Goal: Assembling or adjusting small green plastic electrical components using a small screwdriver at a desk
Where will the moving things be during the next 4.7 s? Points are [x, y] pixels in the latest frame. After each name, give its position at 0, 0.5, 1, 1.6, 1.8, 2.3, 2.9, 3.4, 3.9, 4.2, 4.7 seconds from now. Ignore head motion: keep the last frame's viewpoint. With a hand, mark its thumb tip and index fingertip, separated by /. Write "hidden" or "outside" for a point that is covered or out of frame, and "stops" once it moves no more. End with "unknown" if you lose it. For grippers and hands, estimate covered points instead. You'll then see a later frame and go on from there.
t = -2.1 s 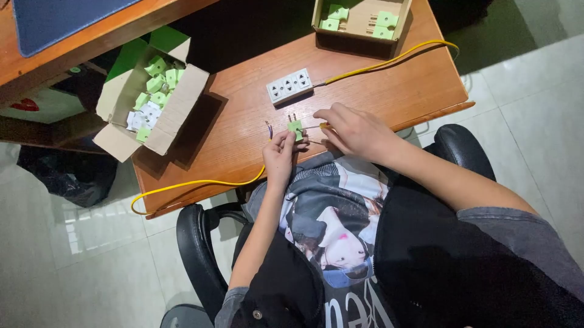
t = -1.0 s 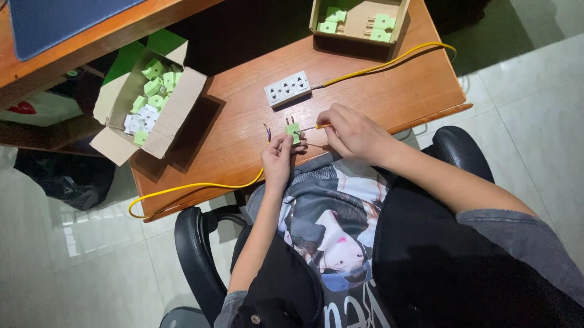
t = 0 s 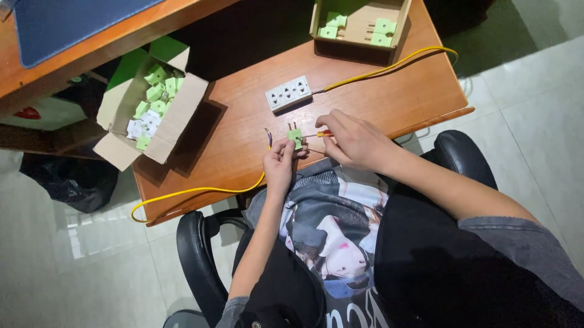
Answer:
right hand: [324, 140]/[318, 126] [319, 139]/[319, 126] [324, 134]/[320, 128] [327, 134]/[323, 127] [322, 143]/[317, 123] [325, 139]/[322, 124] [323, 144]/[315, 125] [322, 142]/[320, 126] [323, 134]/[320, 124] [324, 128]/[317, 125] [324, 135]/[318, 122]

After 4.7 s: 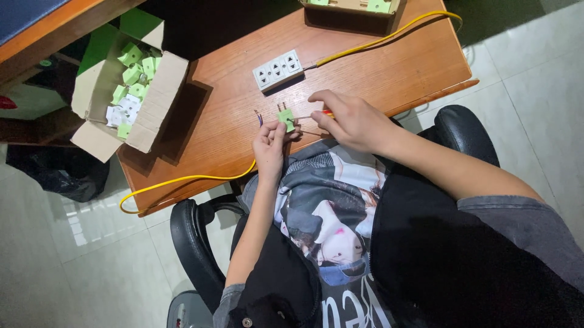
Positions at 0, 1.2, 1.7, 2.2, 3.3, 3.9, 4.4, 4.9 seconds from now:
yellow and red screwdriver: [318, 115] [314, 114] [315, 115] [313, 112] [325, 84] [328, 79] [287, 125] [306, 86]
green plug base half: [287, 119] [288, 120] [287, 120] [287, 120] [289, 104] [273, 100] [245, 124] [258, 123]
green plug cover half: [287, 119] [288, 120] [287, 120] [287, 120] [290, 104] [274, 100] [245, 124] [258, 123]
left hand: [282, 123]/[284, 120] [283, 123]/[284, 121] [281, 123]/[284, 120] [283, 123]/[285, 120] [292, 112]/[285, 107] [270, 107]/[270, 104] [239, 127]/[247, 125] [252, 126]/[262, 122]
right hand: [316, 115]/[310, 101] [320, 111]/[317, 101] [315, 122]/[312, 103] [316, 125]/[308, 101] [334, 73]/[323, 88] [339, 70]/[329, 89] [286, 132]/[291, 125] [292, 103]/[306, 102]

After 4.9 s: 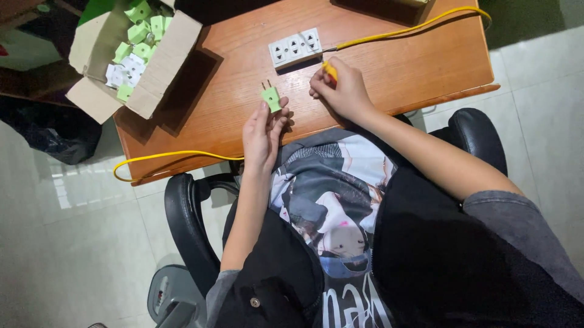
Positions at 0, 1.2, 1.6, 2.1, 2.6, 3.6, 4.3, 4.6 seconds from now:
yellow and red screwdriver: [328, 67] [393, 127] [356, 73] [347, 59] [321, 76] [333, 69] [330, 68] [334, 65]
green plug base half: [271, 99] [394, 109] [323, 99] [320, 93] [306, 103] stops
green plug cover half: [271, 99] [394, 109] [323, 99] [320, 93] [306, 103] stops
left hand: [264, 102]/[276, 99] [391, 112]/[394, 110] [319, 101]/[327, 96] [303, 104]/[310, 100] [253, 80]/[259, 91] [250, 69]/[253, 73] [253, 72]/[259, 47] [253, 71]/[250, 44]
right hand: [310, 83]/[324, 83] [378, 134]/[386, 130] [321, 93]/[347, 88] [323, 84]/[347, 78] [306, 101]/[326, 92] [316, 80]/[331, 87] [314, 83]/[332, 87] [316, 76]/[329, 84]

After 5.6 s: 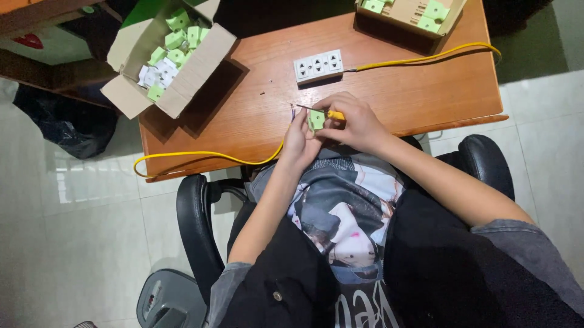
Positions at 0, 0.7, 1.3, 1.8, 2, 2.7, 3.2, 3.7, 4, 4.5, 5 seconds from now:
yellow and red screwdriver: [330, 114] [351, 93] [339, 112] [360, 81] [360, 82] [353, 88] [342, 97] [362, 99] [366, 123] [361, 132] [355, 137]
green plug base half: [316, 121] [315, 129] [327, 144] [317, 129] [308, 109] [314, 95] stops
green plug cover half: [317, 119] [340, 95] [343, 91] stops
metal plug pin: hidden [317, 115] [324, 112] [331, 109] [335, 105] [331, 111] [320, 117] [306, 121] [309, 124] [311, 129] [312, 134]
metal plug pin: hidden [311, 116] [323, 114] [334, 111] stops
left hand: [304, 110]/[319, 107] [320, 127]/[330, 104] [338, 144]/[348, 127] [323, 133]/[327, 112] [310, 109]/[312, 95] [323, 112]/[329, 111] [318, 122]/[316, 120] [309, 124]/[311, 116] [307, 126]/[313, 115] [310, 129]/[310, 125] [305, 128]/[308, 128]
right hand: [315, 133]/[333, 123] [333, 106]/[353, 104] [325, 139]/[342, 129] [331, 107]/[353, 105] [338, 107]/[357, 103] [336, 115]/[339, 107] [329, 120]/[337, 115] [355, 96]/[366, 117] [358, 126]/[357, 124] [356, 135]/[353, 131] [348, 140]/[346, 137]

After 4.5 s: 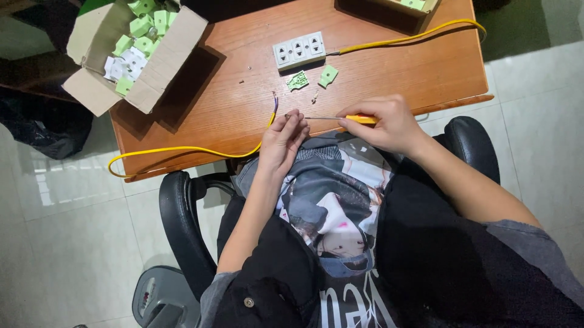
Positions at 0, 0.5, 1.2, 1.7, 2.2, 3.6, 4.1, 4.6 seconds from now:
yellow and red screwdriver: [349, 118] [342, 124] [346, 122] [348, 121] [344, 123] [340, 110] [341, 112] [343, 114]
metal plug pin: [297, 117] [298, 122] [303, 118] stops
left hand: [296, 118]/[296, 113] [291, 116]/[294, 116] [301, 120]/[301, 112] stops
right hand: [343, 122]/[340, 118] [336, 128]/[333, 125] [341, 123]/[339, 120] [342, 122]/[340, 119] [344, 125]/[342, 124] [340, 115]/[338, 97] [340, 122]/[336, 103] [344, 111]/[338, 105]

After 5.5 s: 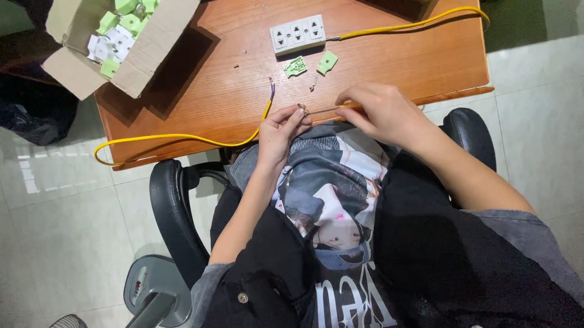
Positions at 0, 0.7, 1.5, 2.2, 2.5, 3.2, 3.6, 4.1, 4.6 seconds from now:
yellow and red screwdriver: [344, 107] [341, 107] [369, 85] [364, 82] [364, 84] [358, 96] [353, 103] [352, 105] [353, 108]
metal plug pin: [303, 108] [300, 107] [302, 59] stops
metal plug pin: [313, 86] [313, 86] [313, 86] [313, 86] [317, 85] [303, 102] stops
left hand: [301, 111]/[301, 105] [299, 110]/[300, 104] [300, 61]/[303, 56] [311, 91]/[307, 82] [315, 88]/[314, 87] [298, 104]/[302, 94] [298, 104]/[302, 96] [302, 104]/[305, 97] [307, 104]/[306, 98]
right hand: [341, 111]/[339, 104] [339, 114]/[340, 106] [361, 90]/[363, 86] [357, 83]/[356, 85] [357, 85]/[355, 86] [348, 101]/[345, 95] [345, 105]/[344, 102] [345, 107]/[344, 105] [346, 106]/[344, 108]

